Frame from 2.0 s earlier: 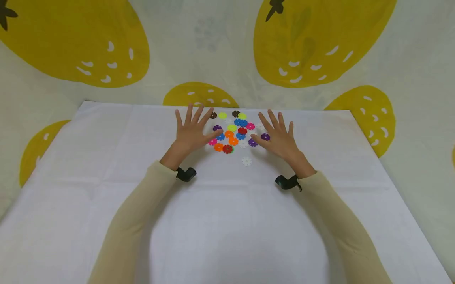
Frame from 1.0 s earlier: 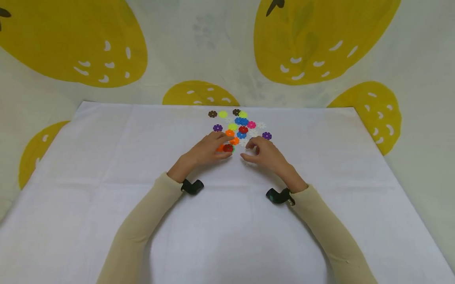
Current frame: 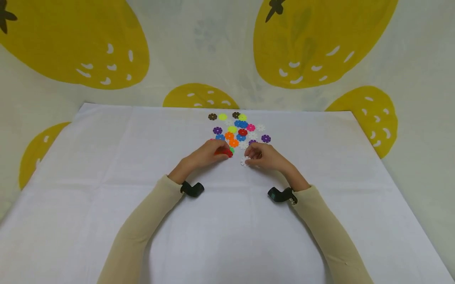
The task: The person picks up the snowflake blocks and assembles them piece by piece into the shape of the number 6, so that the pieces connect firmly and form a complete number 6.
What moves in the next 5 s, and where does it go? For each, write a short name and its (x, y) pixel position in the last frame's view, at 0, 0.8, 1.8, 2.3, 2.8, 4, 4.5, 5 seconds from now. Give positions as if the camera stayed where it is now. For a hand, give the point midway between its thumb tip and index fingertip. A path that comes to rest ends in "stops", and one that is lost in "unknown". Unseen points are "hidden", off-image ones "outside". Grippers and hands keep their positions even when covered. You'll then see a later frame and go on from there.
white snowflake block: (245, 162) (239, 151) (237, 154) (238, 152) (235, 154) stops
right hand: (250, 160) (246, 147) (243, 150) (243, 148) (241, 151) (247, 144) stops

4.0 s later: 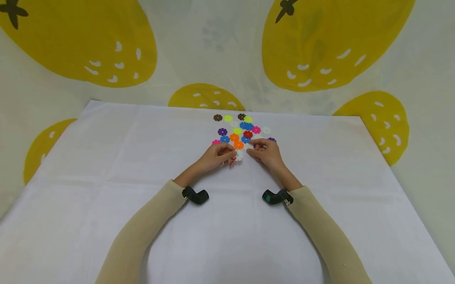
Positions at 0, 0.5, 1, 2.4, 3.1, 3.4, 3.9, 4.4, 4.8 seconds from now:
right hand: (253, 146) (253, 146) (252, 146) (247, 152) (250, 150) (254, 146) (261, 145) stops

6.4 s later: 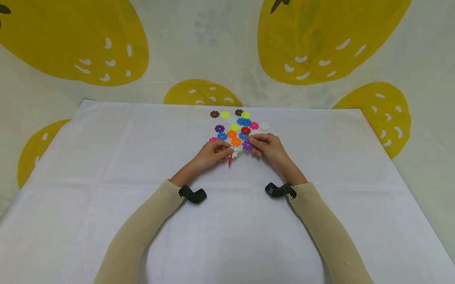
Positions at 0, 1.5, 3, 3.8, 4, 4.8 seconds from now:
red snowflake block: (230, 161) (222, 170) stops
white snowflake block: (235, 153) (224, 162) stops
white snowflake block: (240, 149) (231, 158) (228, 154) stops
purple snowflake block: (247, 145) (237, 153) (233, 149) stops
right hand: (254, 139) (243, 149) (242, 143) (248, 145) (248, 144) (246, 148)

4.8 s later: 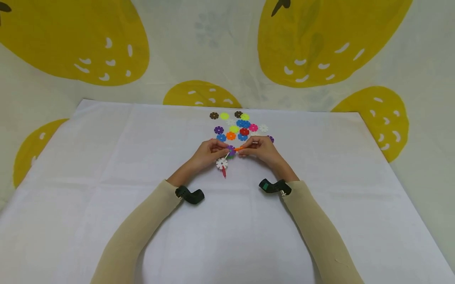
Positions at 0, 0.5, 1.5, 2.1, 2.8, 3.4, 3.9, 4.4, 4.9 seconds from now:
red snowflake block: (224, 172) (222, 170) (220, 170) (222, 169) (224, 169) (224, 171) (227, 174) (229, 178) (231, 183)
white snowflake block: (222, 164) (220, 161) (219, 161) (219, 160) (220, 161) (220, 163) (222, 168) (222, 174) (223, 179)
white snowflake block: (227, 156) (226, 153) (225, 153) (223, 151) (224, 152) (224, 154) (225, 158) (222, 164) (221, 169)
purple snowflake block: (231, 151) (230, 147) (229, 148) (227, 146) (228, 146) (227, 148) (227, 153) (222, 159) (220, 163)
orange snowflake block: (239, 149) (237, 146) (237, 147) (234, 144) (234, 144) (233, 145) (232, 147) (227, 152) (225, 156)
green snowflake block: (231, 155) (231, 155) (231, 155) (237, 149) (241, 142) (240, 142) (237, 143) (233, 147) (231, 150)
right hand: (245, 149) (240, 148) (238, 152) (242, 142) (248, 137) (246, 139) (244, 139) (240, 143) (242, 143)

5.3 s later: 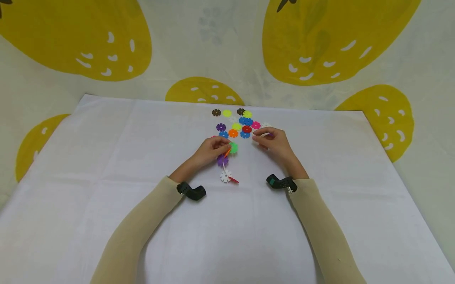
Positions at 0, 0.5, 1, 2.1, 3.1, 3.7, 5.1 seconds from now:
red snowflake block: (233, 180) (233, 180) (233, 180) (234, 181) (236, 183) (244, 180) (246, 178)
white snowflake block: (225, 177) (225, 176) (226, 176) (227, 177) (228, 180) (235, 177) (237, 176)
white snowflake block: (258, 133) (258, 133) (258, 137) (245, 146) (240, 147) (239, 142) (239, 143)
right hand: (258, 135) (261, 134) (259, 137) (248, 147) (245, 148) (257, 142) (270, 138)

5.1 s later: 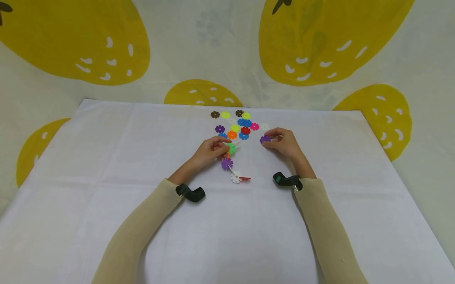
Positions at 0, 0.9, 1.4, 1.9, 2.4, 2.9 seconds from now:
white snowflake block: (231, 170) (230, 170) (229, 171) (229, 171) (227, 172) (228, 179)
purple snowflake block: (227, 163) (226, 165) (225, 165) (225, 165) (223, 165) (222, 174)
orange snowflake block: (228, 155) (228, 156) (228, 156) (228, 156) (226, 158) (224, 165)
green snowflake block: (231, 148) (232, 150) (232, 150) (232, 150) (231, 151) (226, 159)
white snowflake block: (237, 144) (239, 147) (239, 147) (240, 147) (238, 150) (231, 153)
purple snowflake block: (265, 140) (246, 143) (246, 144) (249, 143) (244, 148) (236, 151)
right hand: (269, 138) (252, 140) (252, 140) (254, 139) (248, 144) (241, 146)

